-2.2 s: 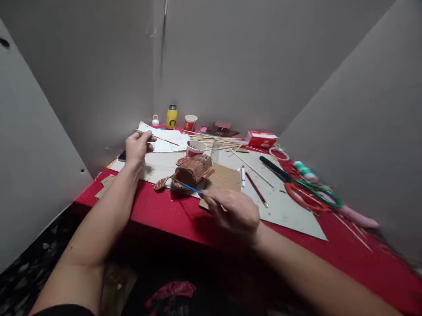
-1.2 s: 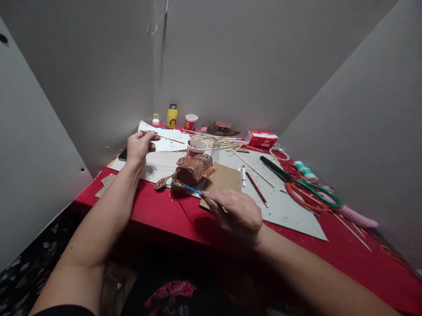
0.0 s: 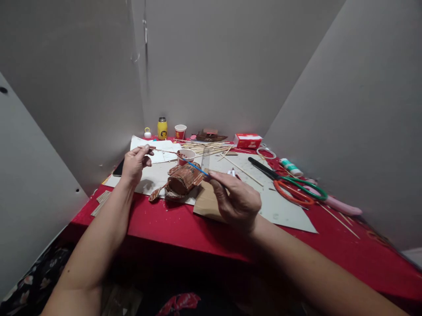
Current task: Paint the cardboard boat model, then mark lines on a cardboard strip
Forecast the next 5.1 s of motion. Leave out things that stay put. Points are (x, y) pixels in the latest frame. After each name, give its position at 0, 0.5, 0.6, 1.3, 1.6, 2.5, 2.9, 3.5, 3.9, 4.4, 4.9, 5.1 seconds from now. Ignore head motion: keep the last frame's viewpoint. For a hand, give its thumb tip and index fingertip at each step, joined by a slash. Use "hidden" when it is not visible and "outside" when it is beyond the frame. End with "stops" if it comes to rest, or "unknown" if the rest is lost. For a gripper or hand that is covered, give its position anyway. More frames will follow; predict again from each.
blue paintbrush: (200, 170) (168, 167) (165, 176) (186, 194) (173, 203) (170, 211) (165, 207) (166, 208) (171, 199) (173, 210) (195, 189) (194, 191)
thin wooden stick with brown paint: (162, 151) (157, 153) (157, 156) (135, 164) (150, 152) (160, 159) (158, 159) (158, 158) (156, 157) stops
left hand: (151, 147)/(152, 150) (150, 157)/(145, 157) (148, 163)/(141, 163) (120, 170)/(119, 166) (143, 153)/(144, 149) (154, 158)/(155, 152) (152, 159)/(154, 152) (150, 159)/(152, 151) (149, 159)/(151, 151) stops
right hand: (211, 184)/(208, 174) (180, 186)/(171, 177) (178, 195)/(168, 186) (198, 200)/(190, 197) (181, 213)/(172, 209) (179, 217)/(173, 216) (174, 212)/(165, 211) (175, 214)/(166, 210) (181, 208)/(173, 207) (182, 216)/(177, 216) (206, 190)/(201, 192) (204, 191)/(199, 194)

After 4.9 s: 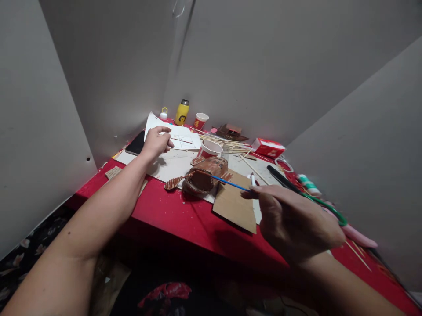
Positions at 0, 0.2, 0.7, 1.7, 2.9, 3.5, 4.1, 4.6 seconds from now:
blue paintbrush: (239, 187) (238, 189) (229, 192) (223, 194) (217, 194) (218, 195) (218, 198) (223, 196)
right hand: (256, 192)/(247, 193) (253, 193)/(246, 194) (240, 197)/(235, 198) (235, 202)/(229, 202) (228, 203)/(225, 204) (229, 205)/(225, 206) (230, 205)/(226, 206) (231, 202)/(229, 204)

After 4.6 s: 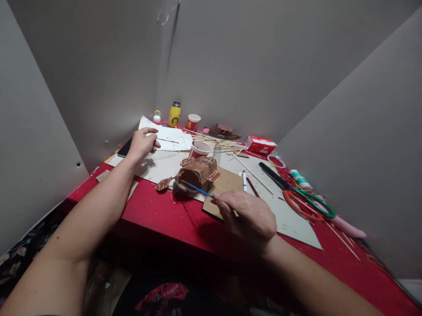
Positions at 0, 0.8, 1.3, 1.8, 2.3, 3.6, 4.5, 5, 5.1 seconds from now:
blue paintbrush: (206, 194) (213, 194) (216, 193) (211, 193) (227, 193) (246, 162) (259, 159) (241, 163) (240, 162)

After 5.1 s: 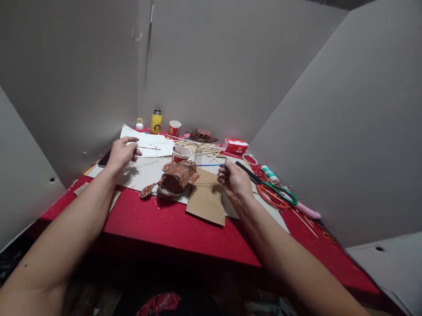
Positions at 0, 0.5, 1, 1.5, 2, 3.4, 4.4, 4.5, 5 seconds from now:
blue paintbrush: (217, 165) (209, 166) (210, 172) (213, 178) (212, 182) (214, 179) stops
right hand: (224, 157)/(225, 166) (212, 164)/(215, 165) (217, 178)/(213, 177) (219, 184)/(213, 185) (220, 186)/(216, 189) (218, 187)/(216, 187) (219, 185)/(217, 186) stops

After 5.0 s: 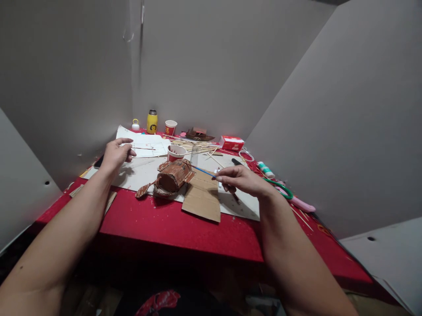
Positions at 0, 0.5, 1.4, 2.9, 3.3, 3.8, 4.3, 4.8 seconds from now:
blue paintbrush: (210, 175) (210, 173) (226, 152) (224, 154) (223, 155) (222, 134) (189, 141) (198, 136)
thin wooden stick with brown paint: (138, 147) (138, 149) (141, 146) (146, 142) stops
left hand: (132, 147)/(134, 142) (132, 148)/(134, 142) (134, 146)/(134, 139) (139, 144)/(135, 141) stops
right hand: (215, 180)/(213, 183) (216, 181)/(213, 184) (238, 154)/(233, 152) (236, 147)/(225, 155) (232, 148)/(223, 157) (231, 126)/(224, 137) (186, 135)/(192, 143) (201, 127)/(202, 136)

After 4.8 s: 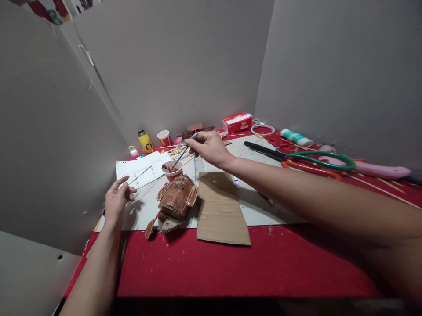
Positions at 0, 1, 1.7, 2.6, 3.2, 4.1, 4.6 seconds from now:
blue paintbrush: (185, 150) (197, 154) (211, 170) (212, 173) (214, 173) (187, 170) (190, 176)
right hand: (183, 140)/(188, 148) (204, 143)/(205, 150) (218, 157)/(219, 166) (217, 163)/(219, 170) (215, 158)/(219, 168) (188, 167)/(190, 174) (192, 170)/(193, 178)

